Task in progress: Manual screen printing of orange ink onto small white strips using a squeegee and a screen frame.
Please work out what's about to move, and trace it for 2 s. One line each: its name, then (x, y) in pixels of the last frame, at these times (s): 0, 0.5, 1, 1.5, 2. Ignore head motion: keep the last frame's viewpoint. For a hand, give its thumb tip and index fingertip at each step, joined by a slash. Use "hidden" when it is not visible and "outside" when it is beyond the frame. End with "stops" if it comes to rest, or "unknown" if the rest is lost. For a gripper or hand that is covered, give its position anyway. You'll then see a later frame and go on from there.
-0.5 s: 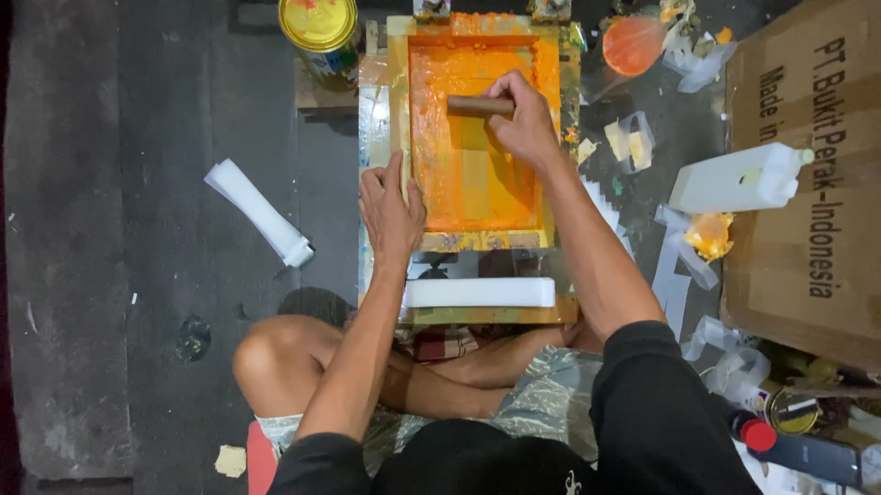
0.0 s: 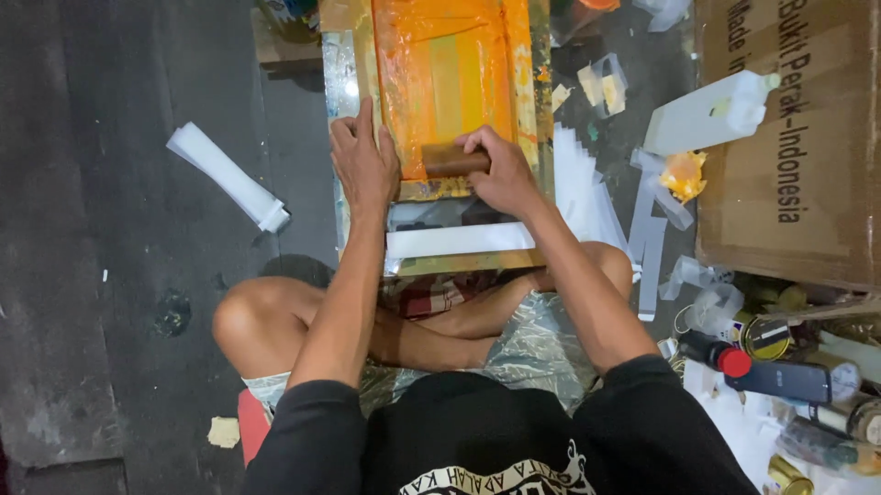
small wooden squeegee: (456, 161) (458, 128) (448, 51) (462, 158) (452, 77)
right hand: (478, 174)/(470, 153) (478, 140)/(465, 115) (462, 55)/(458, 40) (482, 168)/(472, 145) (470, 88)/(457, 67)

